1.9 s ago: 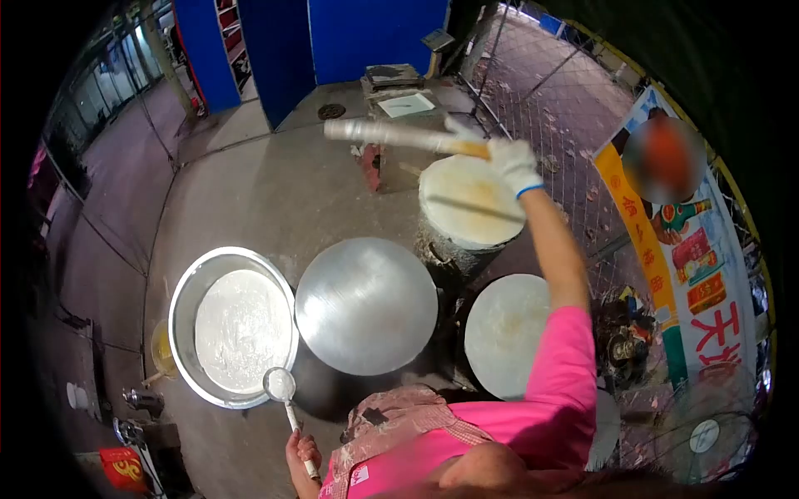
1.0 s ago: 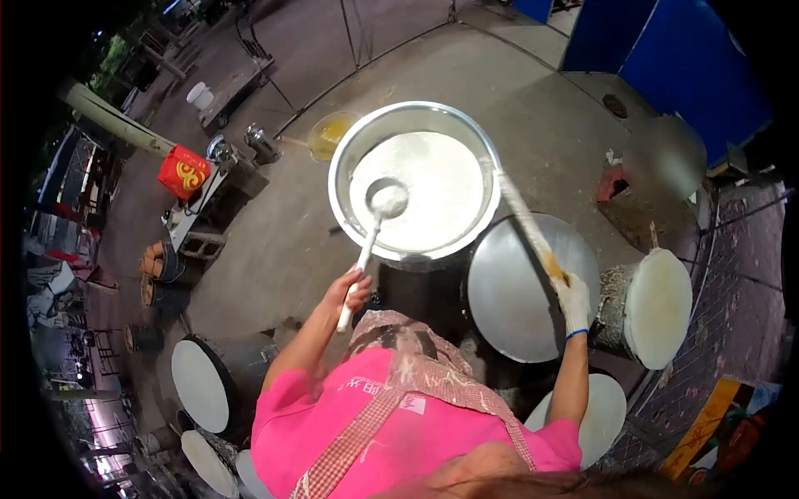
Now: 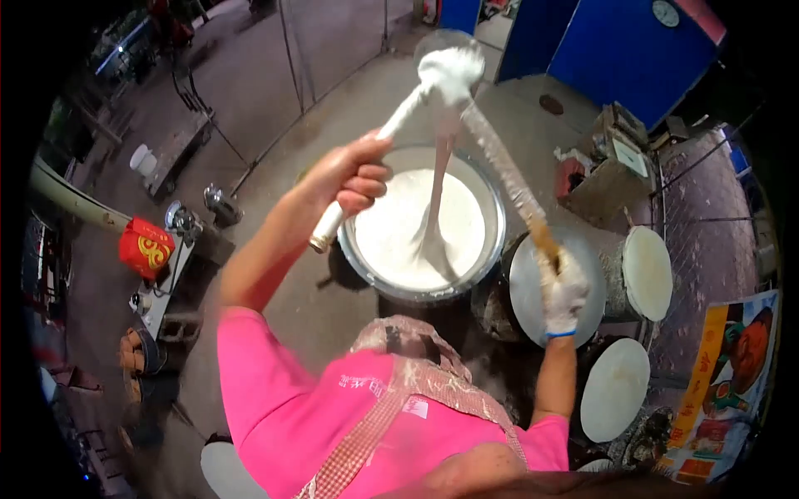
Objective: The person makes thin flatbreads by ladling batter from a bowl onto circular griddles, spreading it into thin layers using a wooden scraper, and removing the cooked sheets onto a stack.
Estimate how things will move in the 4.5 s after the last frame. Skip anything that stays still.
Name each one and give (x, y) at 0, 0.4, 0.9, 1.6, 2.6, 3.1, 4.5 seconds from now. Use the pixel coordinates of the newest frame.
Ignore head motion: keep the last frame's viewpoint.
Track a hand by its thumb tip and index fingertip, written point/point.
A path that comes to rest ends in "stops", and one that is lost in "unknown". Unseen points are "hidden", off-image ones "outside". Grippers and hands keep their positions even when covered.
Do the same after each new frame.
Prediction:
metal ladle with white handle: (399, 119) (398, 125) (493, 260) (572, 280) (489, 268) (483, 270) (401, 310)
long wooden scraper: (506, 175) (484, 195) (503, 322) (588, 335) (573, 284) (594, 309) (584, 309)
left hand: (384, 139)/(395, 135) (380, 165)/(384, 160) (476, 269)/(466, 273) (562, 294)/(570, 277) (451, 295)/(467, 272) (448, 301)/(463, 273) (397, 351)/(396, 330)
right hand: (542, 254)/(552, 254) (499, 263)/(500, 264) (500, 368)/(501, 374) (565, 378)/(572, 374) (557, 328)/(557, 329) (576, 342)/(572, 339) (595, 332)/(591, 333)

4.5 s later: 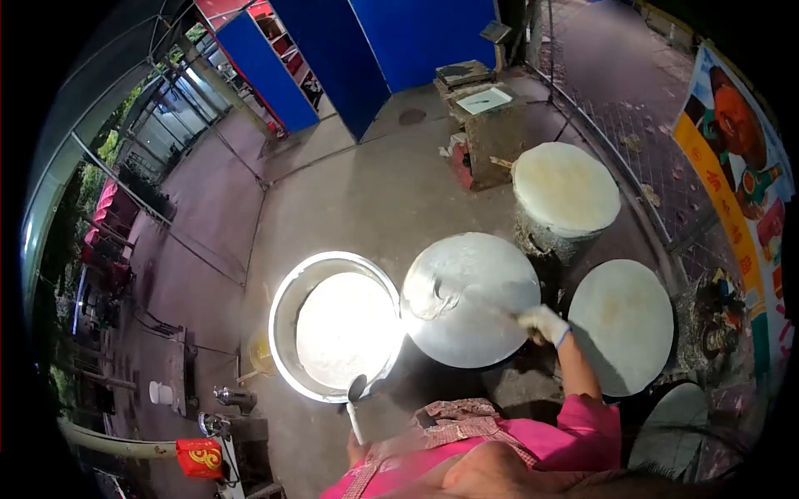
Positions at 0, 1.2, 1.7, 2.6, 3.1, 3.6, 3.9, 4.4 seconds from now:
metal ladle with white handle: (352, 412) (344, 436) (320, 428) (327, 440) (356, 430) (371, 426) (358, 426) (344, 423)
long wooden scraper: (487, 308) (463, 336) (411, 368) (476, 385) (522, 334) (527, 279) (504, 333) (534, 304)
left hand: (370, 442)/(359, 428) (359, 463)/(347, 450) (327, 464)/(321, 444) (327, 465)/(325, 475) (352, 457)/(345, 466) (368, 463)/(361, 469) (355, 452)/(347, 461) (343, 442)/(337, 452)
right hand: (519, 318)/(518, 321) (533, 339)/(535, 339) (430, 418)/(439, 409) (481, 417)/(490, 411) (525, 377)/(528, 375) (537, 324)/(539, 323) (503, 364)/(506, 363) (534, 350)/(536, 351)

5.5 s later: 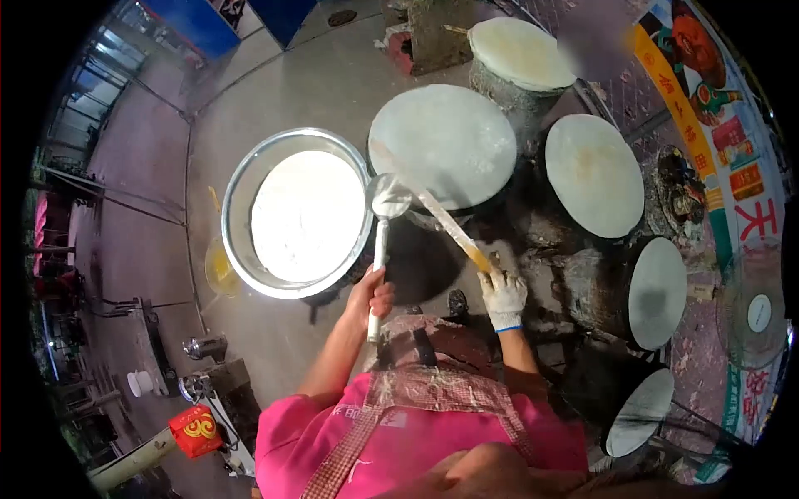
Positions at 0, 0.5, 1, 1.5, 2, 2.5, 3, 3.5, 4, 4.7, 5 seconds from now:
metal ladle with white handle: (381, 237) (428, 270) (490, 264) (476, 274) (437, 302) (373, 275) (402, 249) (391, 266) (324, 256) (273, 265) (106, 227)
long wooden scraper: (437, 212) (590, 260) (609, 293) (668, 241) (668, 159) (662, 26) outside (468, 67) (392, 108) (327, 243) (216, 139)
thin round flatbread: (594, 175) (594, 175) (594, 175) (594, 175) (599, 175) (626, 115) (563, 35) (528, 48) (524, 54) stops
left hand: (380, 269)/(380, 268) (415, 293)/(411, 312) (476, 281)/(476, 300) (466, 295)/(462, 316) (430, 323)/(435, 344) (370, 296)/(372, 318) (404, 269)/(411, 280) (400, 280)/(407, 288) (343, 282)/(347, 281) (272, 260)/(273, 270) (112, 246)/(118, 271)
right hand: (483, 274)/(491, 262) (581, 302)/(587, 298) (605, 354)/(614, 350) (639, 291)/(639, 290) (645, 205)/(645, 207) (671, 99)/(676, 105) outside (519, 73)/(517, 73) (456, 111)/(455, 106) (364, 257)/(380, 247) (291, 164)/(300, 143)

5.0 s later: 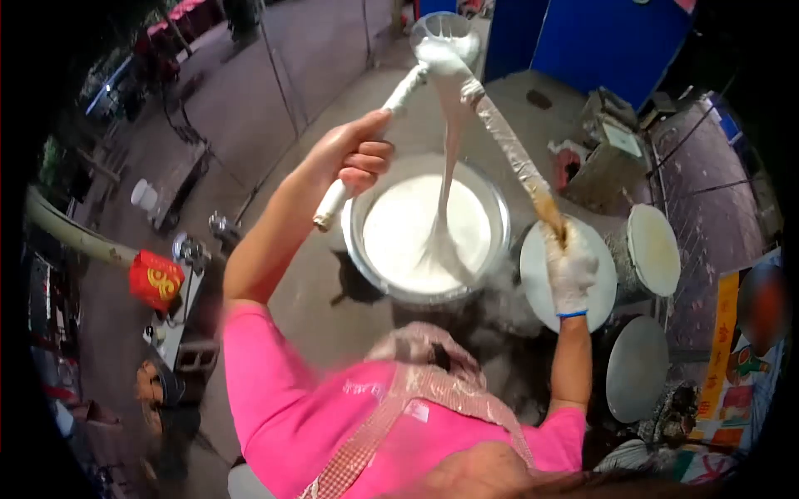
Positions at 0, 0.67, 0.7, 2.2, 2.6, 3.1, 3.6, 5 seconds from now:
metal ladle with white handle: (402, 95) (397, 221) (398, 214) (659, 364) (700, 332) (616, 332) (617, 334) (577, 355)
long wooden scraper: (512, 152) (467, 268) (469, 263) (649, 419) (656, 405) (660, 374) (651, 408) (634, 379)
left hand: (379, 110)/(370, 136) (382, 241)/(380, 239) (381, 242)/(385, 233) (639, 366)/(657, 356) (677, 344)/(694, 330) (592, 336)/(609, 329) (594, 346)/(606, 328) (558, 376)/(558, 377)
right hand: (550, 230)/(561, 223) (485, 326)/(496, 321) (487, 327)/(497, 320) (622, 449)/(623, 447) (629, 423)/(629, 420) (637, 396)/(635, 398) (639, 420)/(637, 416) (632, 420)/(629, 421)

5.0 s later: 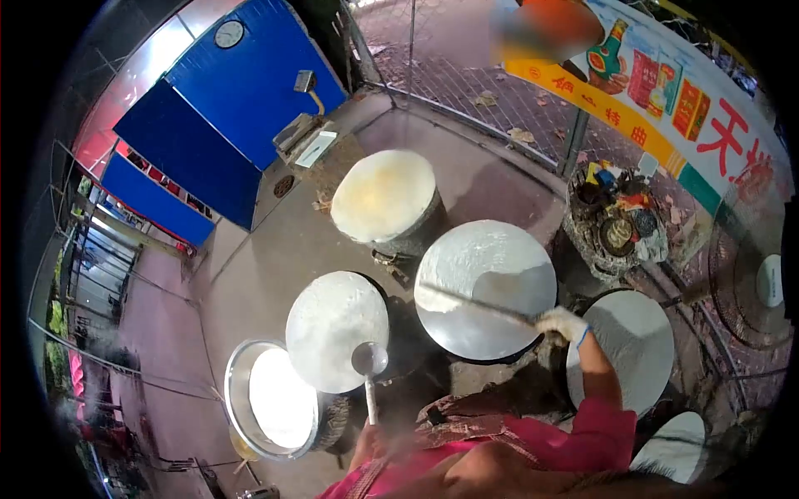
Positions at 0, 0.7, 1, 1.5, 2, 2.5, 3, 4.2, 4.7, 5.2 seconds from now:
metal ladle with white handle: (371, 393) (361, 416) (343, 421) (320, 432) (309, 434) (340, 426) (373, 414) (359, 395) (416, 341) (386, 395)
long wooden scraper: (481, 307) (448, 280) (536, 379) (468, 383) (498, 367) (470, 356) (532, 347) (501, 300) (511, 344) (457, 364)
left hand: (370, 426)/(374, 424) (365, 448)/(368, 439) (339, 450)/(341, 457) (314, 464)/(310, 467) (310, 463)/(309, 474) (335, 454)/(329, 464) (363, 449)/(354, 459) (350, 417)/(343, 428) (427, 351)/(420, 355) (380, 406)/(380, 409)
right hand: (539, 326)/(539, 328) (510, 293)/(515, 296) (584, 409)/(585, 407) (470, 425)/(478, 417) (492, 403)/(498, 396) (480, 392)/(489, 388) (531, 395)/(534, 390) (524, 352)/(531, 347) (519, 400)/(529, 392) (477, 430)/(486, 429)

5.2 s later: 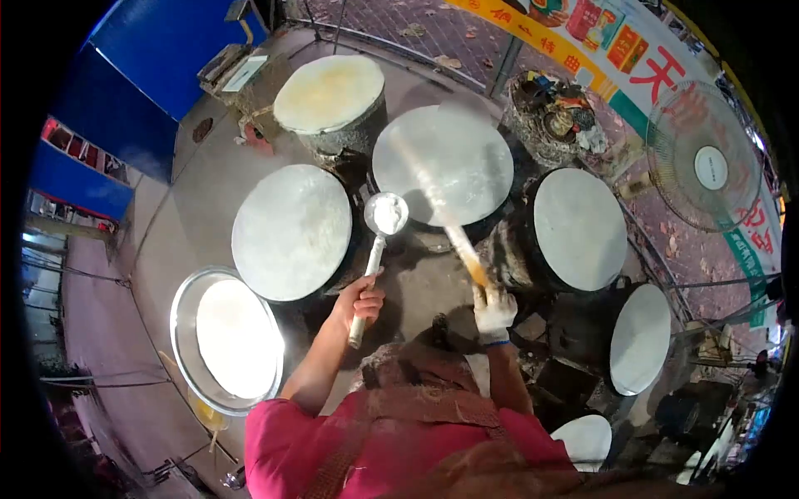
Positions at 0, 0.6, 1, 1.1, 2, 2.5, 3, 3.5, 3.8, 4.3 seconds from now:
metal ladle with white handle: (375, 259) (405, 319) (472, 372) (486, 390) (479, 494) outside outside outside outside (450, 479)
long wooden scraper: (443, 215) (556, 297) (549, 445) (545, 472) outside outside outside outside outside outside
left hand: (368, 276)/(370, 279) (388, 330)/(373, 340) (454, 372)/(437, 377) (474, 387)/(457, 390) (473, 486)/(467, 487) outside outside outside (431, 498)/outside (436, 474)/(427, 482)
right hand: (477, 286)/(487, 281) (537, 346)/(541, 346) (504, 472)/(501, 470) (501, 493)/(499, 492) outside outside outside outside outside outside

